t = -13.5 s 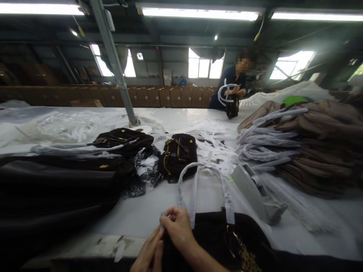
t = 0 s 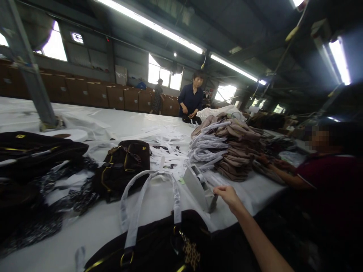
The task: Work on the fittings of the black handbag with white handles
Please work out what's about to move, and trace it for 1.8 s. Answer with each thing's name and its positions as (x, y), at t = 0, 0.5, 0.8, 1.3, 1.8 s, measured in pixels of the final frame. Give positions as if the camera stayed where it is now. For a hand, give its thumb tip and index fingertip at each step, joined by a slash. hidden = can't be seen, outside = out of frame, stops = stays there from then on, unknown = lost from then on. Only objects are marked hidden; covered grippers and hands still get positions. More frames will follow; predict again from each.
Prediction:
small piece of clear tape: (212, 189) (217, 200) (209, 219) hidden hidden
right hand: (214, 188)/(213, 191) (220, 201)/(218, 206) (207, 221)/(206, 223) outside outside

